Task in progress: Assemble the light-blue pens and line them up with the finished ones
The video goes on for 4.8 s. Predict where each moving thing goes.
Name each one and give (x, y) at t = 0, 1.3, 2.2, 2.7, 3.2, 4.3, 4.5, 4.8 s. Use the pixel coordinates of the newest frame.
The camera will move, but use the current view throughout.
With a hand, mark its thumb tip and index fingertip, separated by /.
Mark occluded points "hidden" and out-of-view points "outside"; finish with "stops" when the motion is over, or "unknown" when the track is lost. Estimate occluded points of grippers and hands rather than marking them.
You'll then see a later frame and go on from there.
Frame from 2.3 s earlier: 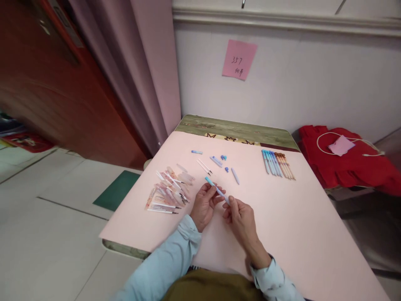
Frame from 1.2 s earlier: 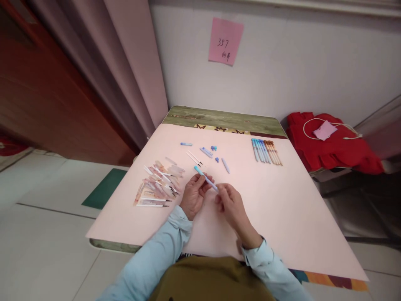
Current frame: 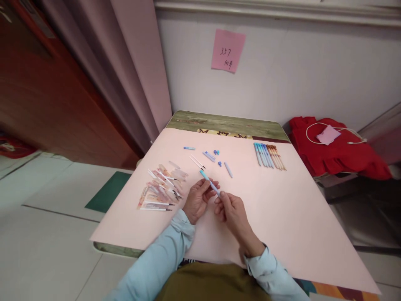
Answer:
turquoise-ended upper pen barrel: (205, 176) (202, 178) (205, 178) (198, 176) (202, 177) (207, 181) stops
light-blue lower pen barrel: (216, 190) (224, 181) (230, 177) stops
small white pen click piece: hidden hidden (219, 189) (223, 184) (226, 185) (213, 186) stops
left hand: (210, 180)/(211, 181) (202, 179)/(205, 179) (212, 181)/(211, 179) (204, 178)/(203, 176) (207, 180)/(205, 176) (207, 181)/(210, 181) (209, 182)/(210, 182) (214, 186)/(213, 185)
right hand: (221, 191)/(216, 204) (226, 181)/(225, 181) (225, 183)/(217, 185) (225, 187)/(221, 178) (225, 191)/(222, 178) (215, 188)/(217, 190) (214, 188)/(216, 191) (215, 187)/(219, 192)

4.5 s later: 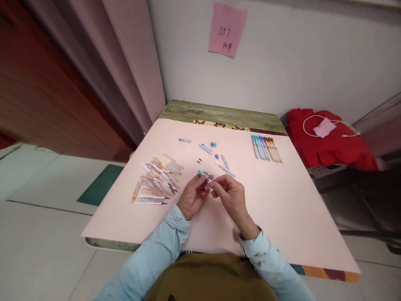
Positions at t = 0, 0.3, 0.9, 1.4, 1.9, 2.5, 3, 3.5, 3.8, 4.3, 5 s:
light-blue lower pen barrel: (228, 172) (228, 172) (228, 172) (228, 172) (221, 168) (223, 161) (225, 164) (228, 167) stops
left hand: (206, 176)/(207, 176) (210, 180)/(209, 179) (199, 172)/(199, 172) (198, 172)/(198, 172) (199, 173)/(199, 173) (199, 173)/(199, 173) (199, 174)/(199, 173) (202, 175)/(201, 176) (204, 175)/(204, 176) (200, 174)/(199, 174) (203, 176)/(204, 174)
right hand: (210, 182)/(213, 185) (212, 181)/(216, 186) (230, 174)/(229, 175) (231, 173)/(228, 173) (227, 170)/(226, 173) (228, 170)/(226, 171) (219, 169)/(215, 167) (209, 177)/(207, 175) (208, 179)/(209, 180) (233, 173)/(231, 174) (213, 179)/(213, 180)

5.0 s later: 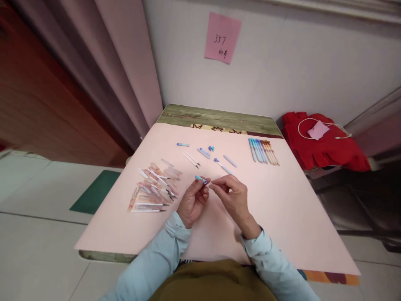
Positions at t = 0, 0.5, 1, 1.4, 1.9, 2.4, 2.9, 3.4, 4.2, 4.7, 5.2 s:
light-blue lower pen barrel: (227, 171) (227, 171) (227, 171) (227, 170) (226, 196) (220, 191) (217, 191) (217, 191) (216, 188) (215, 188) (217, 191)
right hand: (213, 184)/(213, 185) (211, 186)/(212, 186) (233, 172)/(233, 173) (233, 174)/(232, 175) (230, 199)/(228, 198) (229, 196)/(223, 190) (221, 193)/(220, 192) (220, 192)/(219, 193) (225, 189)/(222, 200) (224, 191)/(222, 199) (221, 195)/(222, 194)

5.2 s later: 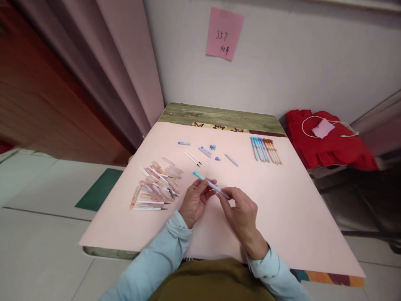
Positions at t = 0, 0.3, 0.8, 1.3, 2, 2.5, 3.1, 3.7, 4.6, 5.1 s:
turquoise-ended upper pen barrel: (200, 176) (201, 176) (202, 175) (206, 178) (210, 176) (211, 167) (237, 137) (207, 163) (215, 164) (214, 164)
light-blue lower pen barrel: (217, 190) (215, 190) (215, 194) (217, 200) (217, 191) (216, 183) (239, 154) (203, 187) (208, 186) (207, 186)
left hand: (207, 181)/(209, 181) (208, 182)/(209, 181) (208, 182)/(209, 184) (212, 185)/(215, 189) (217, 183)/(217, 188) (219, 176)/(216, 182) (219, 178)/(219, 183) (207, 169)/(207, 169) (213, 169)/(216, 170) (212, 171)/(215, 172)
right hand: (222, 194)/(223, 193) (220, 195)/(220, 195) (221, 192)/(215, 200) (218, 196)/(212, 205) (217, 197)/(218, 202) (216, 191)/(217, 192) (238, 154)/(239, 157) (226, 152)/(224, 153) (221, 150)/(220, 149) (218, 152)/(218, 149)

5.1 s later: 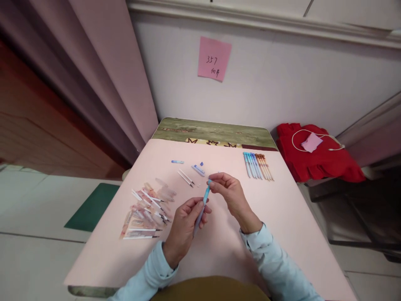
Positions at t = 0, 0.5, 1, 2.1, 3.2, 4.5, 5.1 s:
turquoise-ended upper pen barrel: (206, 195) (206, 198) (200, 192) (242, 157) stops
light-blue lower pen barrel: (199, 218) (199, 219) (202, 216) (243, 166) hidden (245, 171) (245, 171)
light-blue lower pen barrel: (223, 177) (223, 177) (223, 177) (223, 177) (223, 177) (221, 195) (227, 196)
small turquoise pen topper: (209, 182) (208, 187) (200, 180) (242, 150) (242, 154) stops
white pen refill: (185, 178) (185, 178) (185, 178) (185, 178) (185, 178) (189, 184) (191, 185)
left hand: (204, 202)/(208, 200) (204, 204)/(207, 203) (202, 199)/(204, 196) (212, 222)/(214, 216) (211, 221)/(213, 217) (186, 176)/(187, 181) (185, 182)/(189, 185)
right hand: (210, 183)/(210, 178) (208, 188)/(208, 185) (215, 187)/(214, 186) (247, 170)/(246, 171) (236, 169)/(236, 173) (224, 201)/(221, 204) (234, 199)/(230, 197)

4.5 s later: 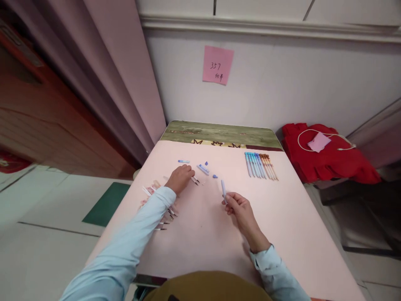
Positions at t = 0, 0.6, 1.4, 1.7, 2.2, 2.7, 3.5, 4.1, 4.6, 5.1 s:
light-blue lower pen barrel: (224, 191) (230, 192) (224, 193) (215, 203) (216, 204) (198, 208) (200, 205) (208, 203) (201, 196) (206, 197)
white pen refill: (194, 181) (196, 182) (209, 187) (209, 196) (215, 192) (193, 195) (197, 203) (206, 192) (200, 186) (203, 188)
left hand: (191, 174)/(193, 179) (190, 179)/(194, 182) (199, 186)/(208, 188) (203, 192)/(209, 196) (206, 202)/(206, 191) (196, 200)/(198, 200) (199, 207)/(203, 207) (208, 192)/(212, 195) (201, 188)/(205, 188) (205, 190)/(206, 188)
right hand: (226, 196)/(224, 200) (236, 195)/(233, 194) (232, 196)/(230, 194) (219, 210)/(218, 208) (216, 215)/(216, 213) (241, 204)/(240, 205) (219, 194)/(217, 192) (214, 189)/(211, 189) (217, 185)/(216, 184) (210, 201)/(211, 199)

